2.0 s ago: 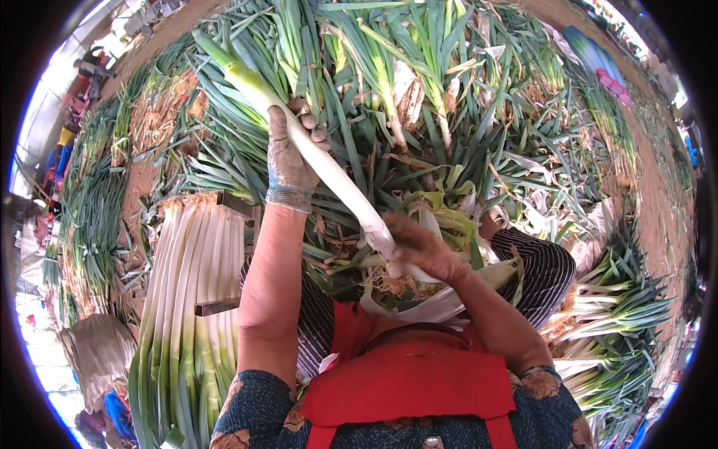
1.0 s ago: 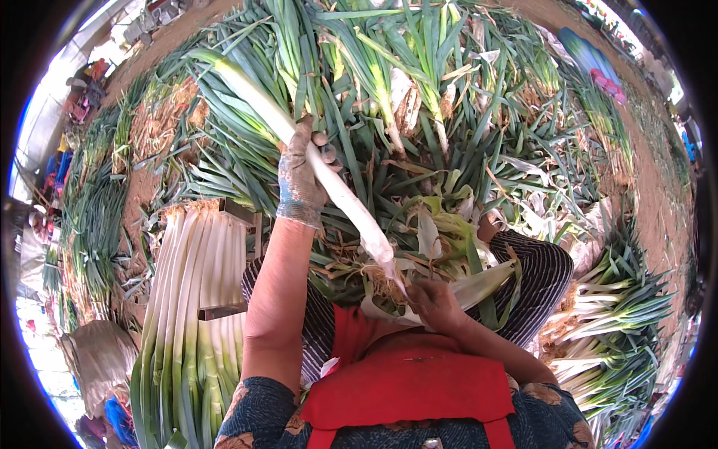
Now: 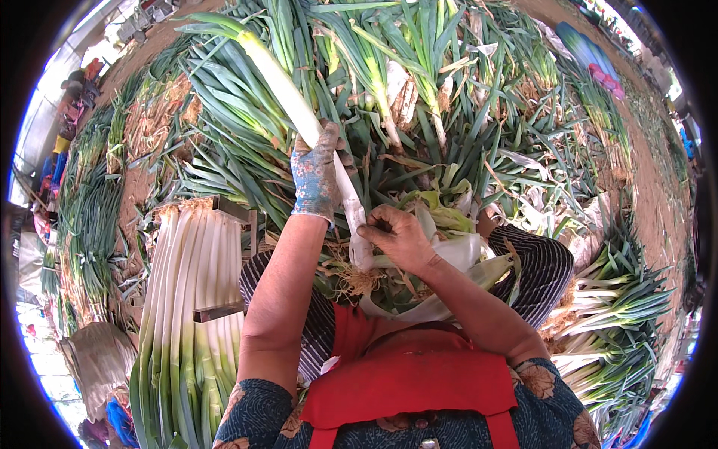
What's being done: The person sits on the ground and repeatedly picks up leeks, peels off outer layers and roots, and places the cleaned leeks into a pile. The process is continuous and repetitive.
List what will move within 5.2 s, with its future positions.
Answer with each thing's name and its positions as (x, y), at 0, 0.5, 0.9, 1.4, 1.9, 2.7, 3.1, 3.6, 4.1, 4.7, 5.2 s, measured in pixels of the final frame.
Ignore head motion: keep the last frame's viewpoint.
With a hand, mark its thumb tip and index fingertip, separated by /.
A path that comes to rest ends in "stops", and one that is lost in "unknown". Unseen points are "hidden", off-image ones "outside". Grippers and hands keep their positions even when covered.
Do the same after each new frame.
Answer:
long white leek: (305, 123) (299, 129) (320, 114) (357, 121) (346, 117) (344, 118) (358, 120) (372, 132) (371, 123) (347, 120) (356, 114)
left hand: (334, 124)/(328, 126) (319, 117)/(310, 115) (322, 124)/(329, 116) (376, 151)/(377, 138) (373, 141)/(361, 135) (367, 135)/(356, 127) (383, 151)/(370, 137) (398, 165)/(387, 152) (396, 158)/(391, 132) (352, 152)/(376, 122) (361, 164)/(389, 132)
right hand: (363, 232)/(374, 229) (390, 275)/(393, 249) (367, 245)/(362, 213) (377, 254)/(385, 245) (387, 244)/(393, 215) (387, 274)/(382, 261) (364, 243)/(369, 222) (365, 254)/(371, 245) (383, 248)/(384, 237) (390, 241)/(382, 224) (378, 249)/(380, 249)

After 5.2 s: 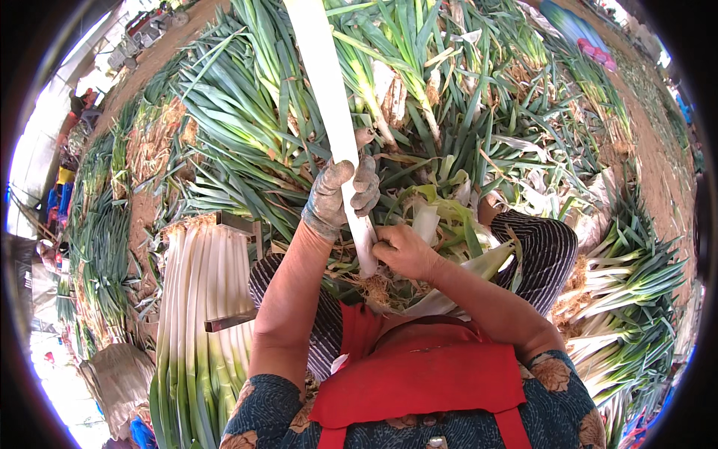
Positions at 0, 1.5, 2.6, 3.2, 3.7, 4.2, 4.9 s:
long white leek: (337, 118) (169, 298) hidden hidden hidden hidden hidden
leafy leek with long green leaves: (365, 90) (365, 90) (365, 90) (365, 90) (361, 86) (321, 131) (359, 178)
left hand: (343, 166)/(370, 131) (178, 284)/(184, 274) (321, 256)/(326, 247) (376, 192)/(381, 204) (362, 207)/(367, 200) (330, 152)/(340, 150) (344, 166)/(353, 159)
right hand: (375, 247)/(378, 247) (374, 292)/(372, 302) (424, 238)/(421, 227) (408, 162)/(415, 157) (373, 138)/(385, 137) (372, 246)/(378, 241) (368, 182)/(368, 180)

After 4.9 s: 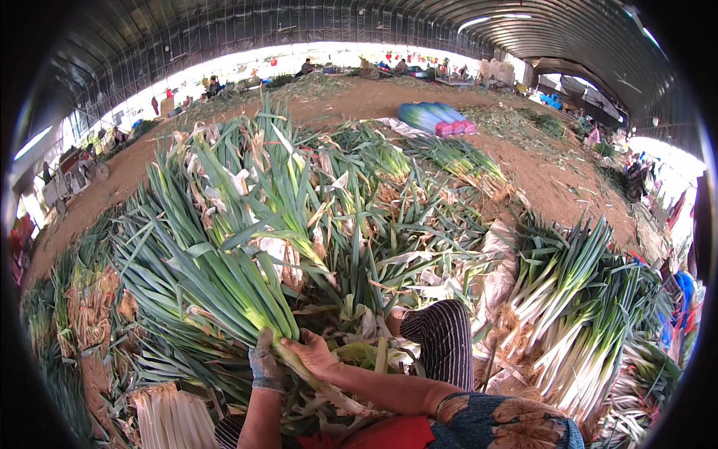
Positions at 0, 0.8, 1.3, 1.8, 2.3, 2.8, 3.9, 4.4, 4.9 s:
leafy leek with long green leaves: (275, 337) (229, 340) (264, 332) (282, 322) (271, 319) (270, 321) (212, 323) (252, 322) (260, 321)
left hand: (264, 330)/(269, 324) (223, 328)/(222, 326) (242, 326)/(245, 313) (271, 324)/(274, 317) (268, 312)/(270, 307) (260, 313)/(265, 310) (194, 313)/(201, 308) (233, 310)/(254, 299) (250, 311)/(265, 305)
right hand: (285, 338)/(285, 337) (366, 385)/(365, 363) (273, 351)/(274, 333) (298, 332)/(295, 318) (291, 328)/(289, 316) (292, 312)/(293, 312) (330, 386)/(328, 351) (303, 368)/(300, 355) (305, 362)/(306, 355)

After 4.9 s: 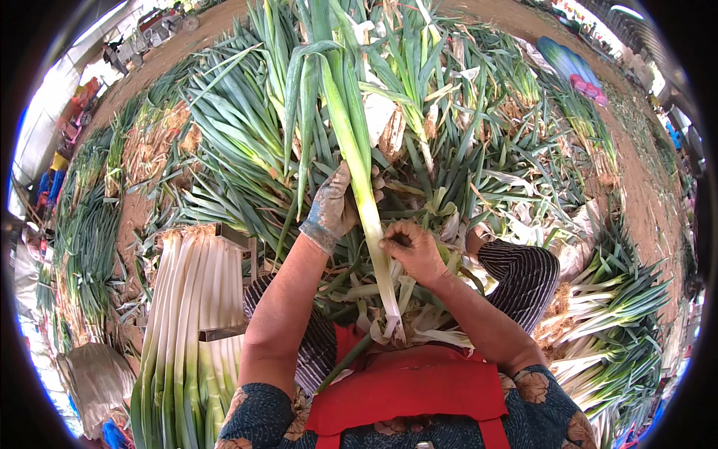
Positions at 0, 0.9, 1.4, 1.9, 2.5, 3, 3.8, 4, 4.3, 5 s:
leafy leek with long green leaves: (359, 177) (339, 187) (332, 193) (338, 197) (342, 225) (339, 202) (253, 160) (243, 174) (222, 190) (242, 185)
left hand: (345, 163)/(366, 161) (354, 188)/(349, 184) (333, 201)/(338, 197) (343, 208)/(343, 199) (359, 226)/(351, 218) (348, 189)/(344, 190) (263, 144)/(260, 148) (247, 160)/(244, 166) (238, 176)/(232, 183) (263, 178)/(252, 177)
right hand: (382, 245)/(386, 237) (427, 338)/(425, 329) (358, 278)/(367, 262) (363, 283)/(375, 274) (402, 297)/(398, 299) (427, 340)/(423, 333) (399, 327)/(386, 318) (436, 354)/(422, 338) (448, 312)/(450, 286) (328, 304)/(334, 295)

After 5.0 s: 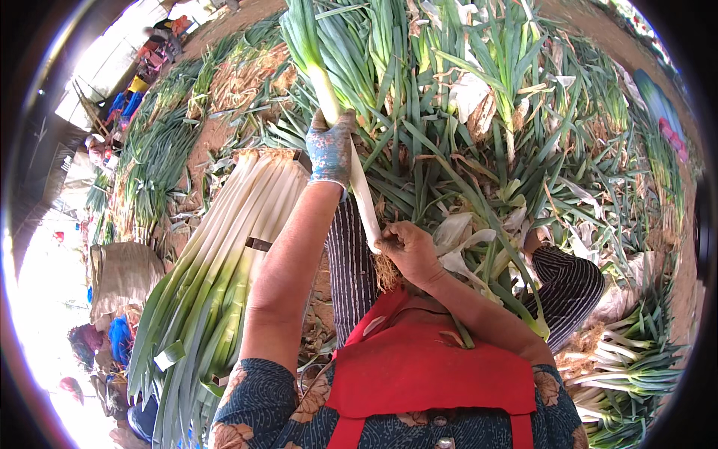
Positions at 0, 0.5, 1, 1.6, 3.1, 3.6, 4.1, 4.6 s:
leafy leek with long green leaves: (331, 112) (325, 110) (331, 110) (338, 117) outside hidden hidden hidden
left hand: (353, 111)/(342, 109) (348, 109)/(337, 107) (354, 107)/(343, 104) (362, 120)/(350, 113) outside (336, 278)/(343, 268) (425, 151)/(428, 148) (448, 200)/(449, 186)
right hand: (380, 244)/(388, 238) (380, 242)/(388, 237) (357, 305)/(357, 295) (388, 254)/(397, 252) (496, 197)/(496, 195) (495, 202)/(497, 202) (460, 250)/(464, 242) (434, 203)/(439, 204)

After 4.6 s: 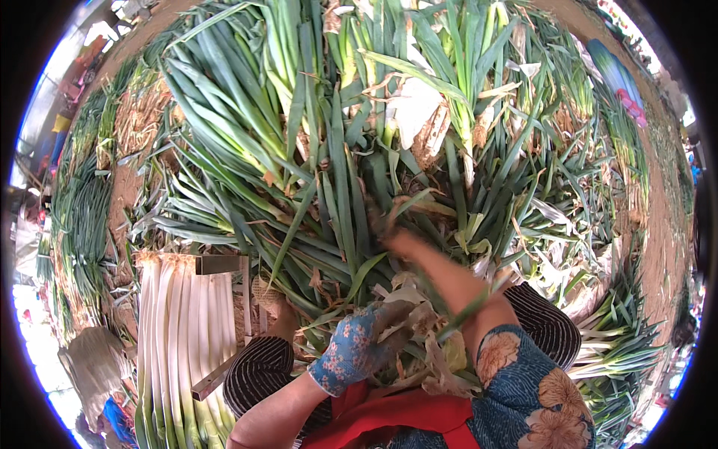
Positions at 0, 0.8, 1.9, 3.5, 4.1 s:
leafy leek with a bent outer leaf: (464, 118) (465, 111) (365, 308) (407, 313) (395, 321)
left hand: (407, 332)/(406, 305) (410, 323)/(410, 299) (366, 245)/(367, 225) (400, 254)/(401, 233) (392, 254)/(399, 246)
right hand: (379, 249)/(385, 245) (451, 177)/(457, 170) (385, 283)/(382, 268) (404, 292)/(414, 276) (422, 332)/(420, 323)

